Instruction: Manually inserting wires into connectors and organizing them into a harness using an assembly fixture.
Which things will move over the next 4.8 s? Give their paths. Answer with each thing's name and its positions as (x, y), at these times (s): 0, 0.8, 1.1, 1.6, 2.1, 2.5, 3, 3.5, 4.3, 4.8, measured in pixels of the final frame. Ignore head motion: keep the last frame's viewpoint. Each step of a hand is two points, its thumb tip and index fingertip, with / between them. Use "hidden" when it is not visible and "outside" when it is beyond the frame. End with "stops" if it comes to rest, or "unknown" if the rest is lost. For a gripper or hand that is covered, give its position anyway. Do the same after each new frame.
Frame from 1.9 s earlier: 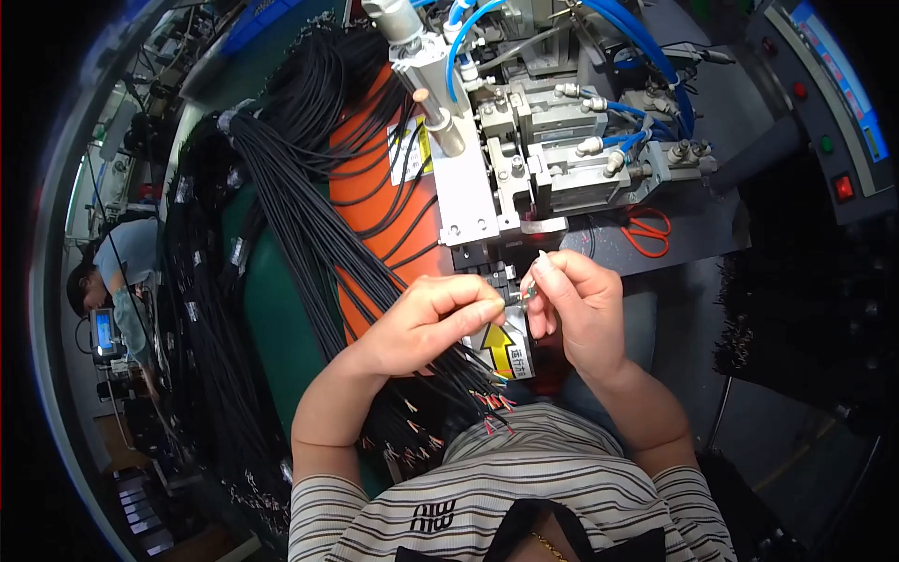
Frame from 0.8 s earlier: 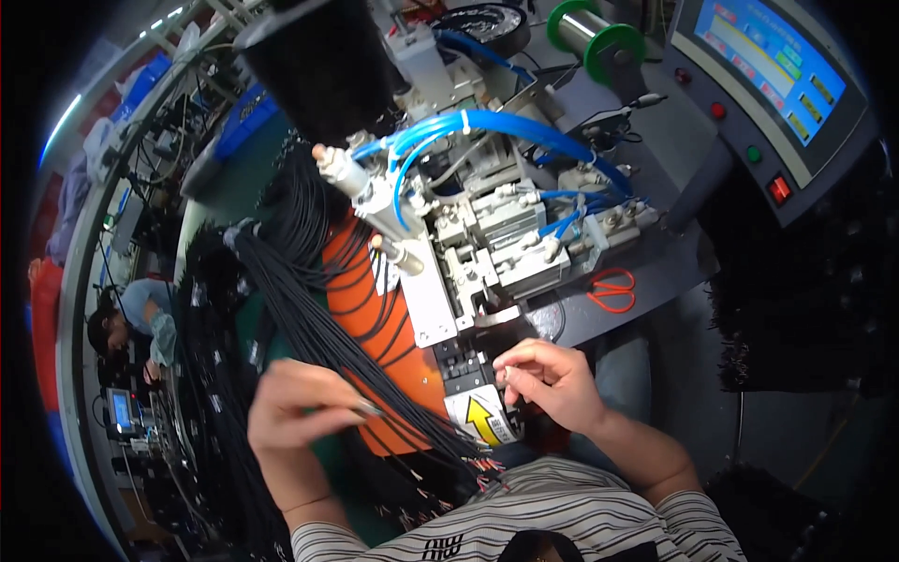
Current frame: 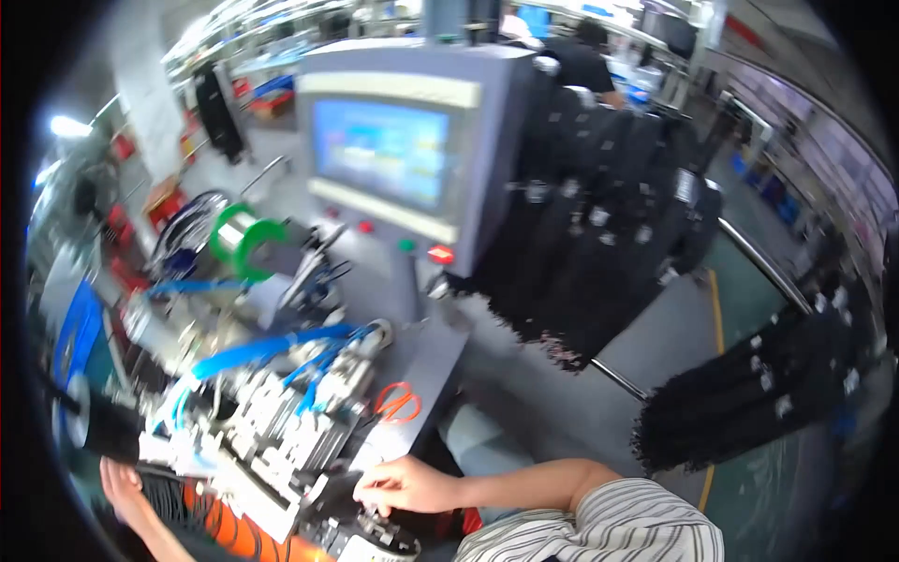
black cable with metal connector: hidden (151, 525) (154, 528) outside outside (237, 541) (192, 534) (191, 522) (208, 526) hidden
left hand: (105, 452)/(105, 438) (159, 537)/(162, 526) (163, 541)/(165, 529) outside outside (251, 546)/(243, 537) (207, 544)/(206, 535) (196, 541)/(181, 518) (198, 540)/(196, 535) (210, 542)/(198, 518)
right hand: (362, 496)/(357, 499) (375, 513)/(372, 520) (375, 519)/(371, 525) (309, 532)/(320, 559) (286, 547)/outside outside (239, 552)/(216, 544) (218, 548)/(196, 536) (296, 556)/(265, 535) (389, 503)/(380, 502)

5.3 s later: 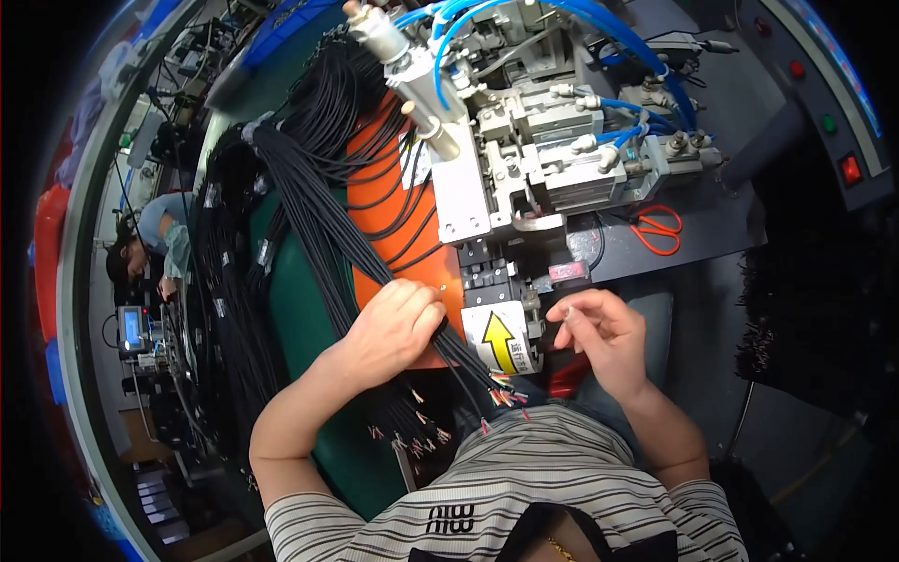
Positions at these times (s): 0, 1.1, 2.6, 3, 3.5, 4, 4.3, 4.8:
bundle of black cables with stripped colored ends: (365, 261) (389, 253) (398, 256) (395, 252) (396, 254) (394, 267) stops
left hand: (423, 331)/(436, 311) (490, 300)/(486, 284) (499, 302)/(496, 298) (489, 310)/(486, 308) (495, 312)/(485, 307) (485, 313)/(499, 274) (487, 307)/(504, 270) (496, 307)/(505, 273)
right hand: (570, 313)/(562, 309) (522, 271)/(505, 267) (526, 285)/(509, 278) (522, 285)/(507, 275) (522, 283)/(512, 272) (529, 282)/(533, 281) (529, 272)/(531, 270) (532, 275)/(537, 272)

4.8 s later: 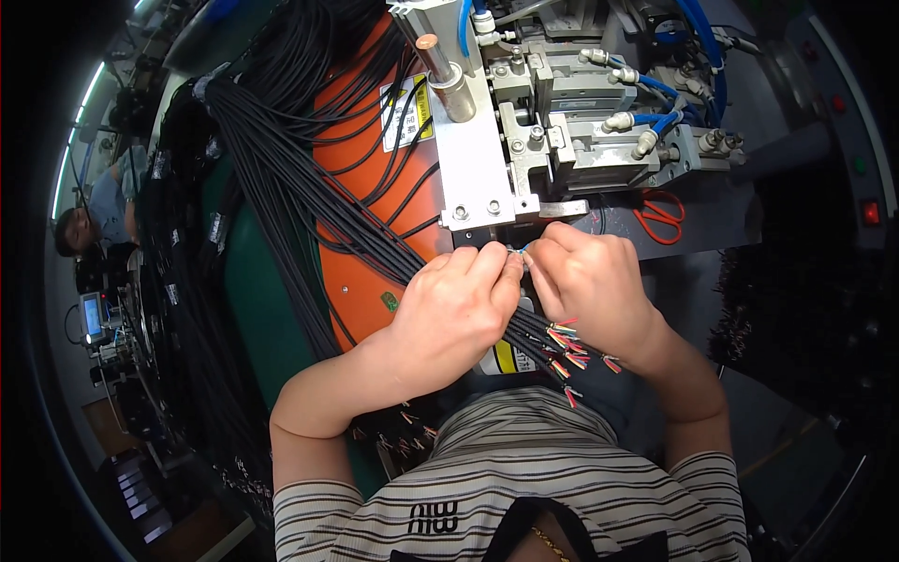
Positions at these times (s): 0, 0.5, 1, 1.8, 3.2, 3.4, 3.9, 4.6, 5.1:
bundle of black cables with stripped colored ends: (377, 244) (371, 240) (337, 237) (337, 231) (339, 231) (345, 231) (359, 240) (359, 221) (356, 228)
left hand: (497, 299)/(509, 261) (484, 297)/(506, 260) (431, 294)/(444, 265) (433, 287)/(444, 267) (360, 73)/(370, 68) outside (439, 6)/outside outside (397, 4)/(387, 2)

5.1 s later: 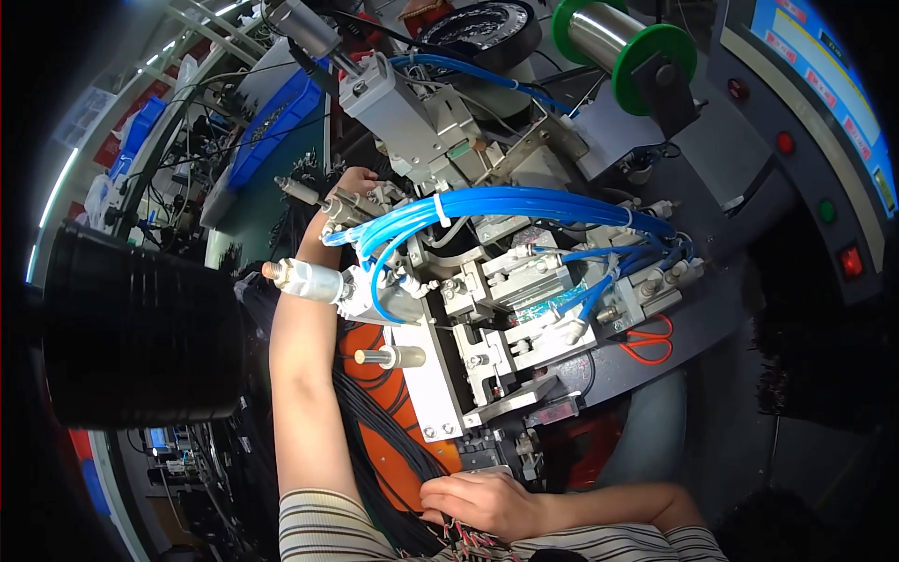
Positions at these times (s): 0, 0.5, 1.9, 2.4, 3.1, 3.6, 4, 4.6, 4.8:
bundle of black cables with stripped colored ends: (377, 424) (361, 417) (365, 413) (380, 427) (388, 427) stops
left hand: (380, 188)/(371, 186) (293, 166)/(299, 158) (283, 263)/(284, 254) (461, 465)/(454, 445) (486, 457)/(481, 448) (496, 467)/(483, 458) (497, 462)/(484, 461) (500, 468)/(488, 462) (499, 469)/(492, 438)
right hand: (442, 516)/(434, 505) (437, 508)/(436, 494) (447, 498)/(441, 492) (468, 489)/(459, 467) (509, 443)/(498, 432) (510, 447)/(491, 433) (513, 443)/(495, 439) (515, 442)/(511, 439) (521, 434)/(525, 433)

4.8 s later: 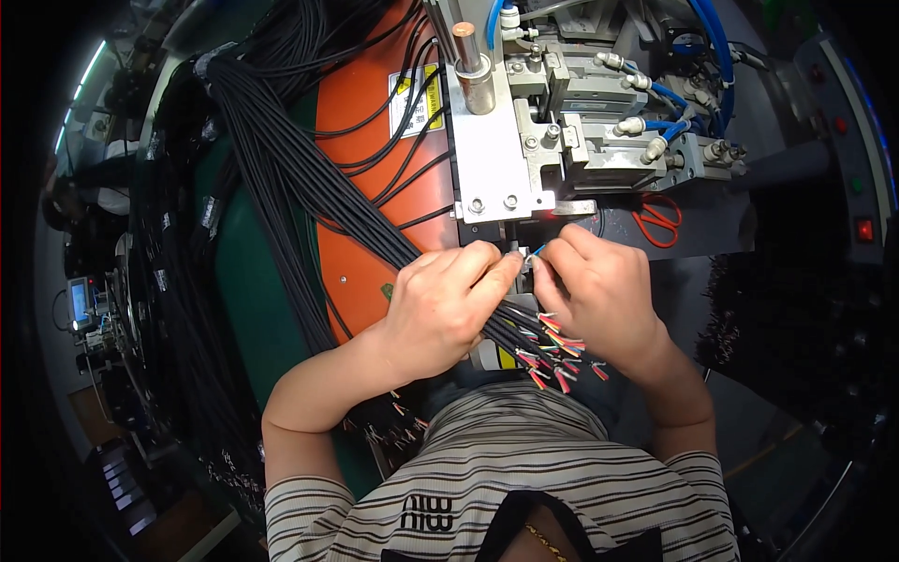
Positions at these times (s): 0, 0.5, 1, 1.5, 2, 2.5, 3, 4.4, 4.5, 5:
bundle of black cables with stripped colored ends: (374, 233) (373, 235) (367, 226) (332, 214) (325, 192) (351, 231) (359, 234) (320, 229) stops
black cable with metal connector: hidden hidden hidden hidden hidden (429, 2) outside (407, 290) stops
left hand: (503, 310)/(513, 262) (487, 306)/(515, 255) (490, 296)/(517, 254) (437, 282)/(459, 253) (426, 314)/(449, 262) outside outside (385, 303)/(385, 301) (388, 302)/(388, 301) (391, 297)/(393, 295)
right hand: (543, 266)/(551, 265) (537, 260)/(541, 256) (537, 257)/(538, 250) (536, 258)/(545, 252) (429, 334)/(440, 295) (449, 351)/(456, 338) (451, 358)/(457, 341) (468, 249)/(452, 268) stops

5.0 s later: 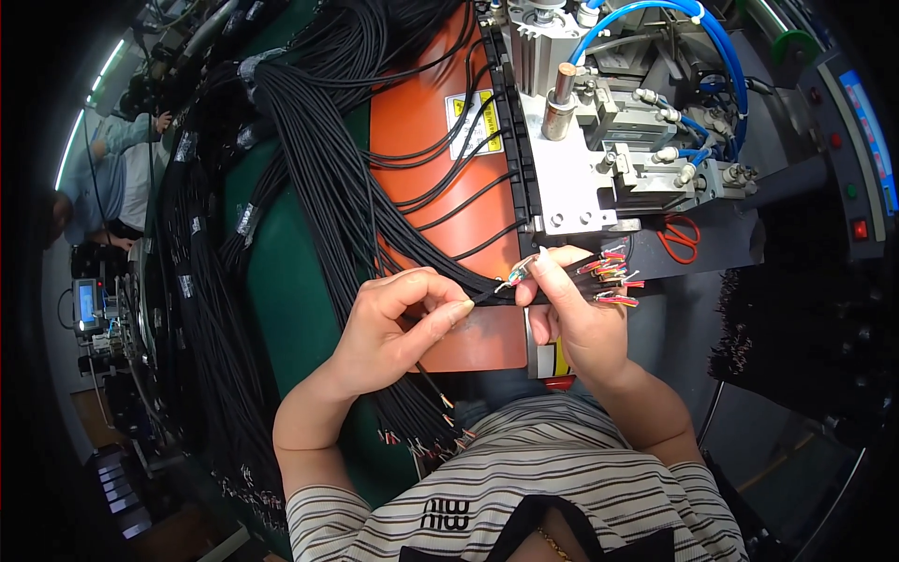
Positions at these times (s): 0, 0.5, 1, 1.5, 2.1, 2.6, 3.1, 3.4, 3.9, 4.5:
bundle of black cables with stripped colored ends: (393, 230) (400, 229) (413, 225) (431, 238) (433, 227) (441, 232) (444, 232) (440, 232) (438, 246) (442, 250)
black cable with metal connector: (480, 295) outside hidden hidden hidden hidden hidden hidden hidden hidden
left hand: (458, 306)/(460, 304) outside (471, 330)/(487, 276) (537, 299)/(535, 286) (555, 295)/(555, 285) (556, 312)/(556, 292) (549, 320)/(554, 299) (544, 318)/(558, 294) (542, 312)/(564, 265) (550, 307)/(561, 276)
right hand: (536, 261)/(523, 272) (516, 285)/(502, 283) (495, 307)/(504, 298) (578, 307)/(582, 254) (583, 284)/(566, 268) (578, 293)/(578, 261) (586, 286)/(572, 271) (585, 284)/(589, 277) (587, 276)/(591, 273) (589, 273)/(589, 271)

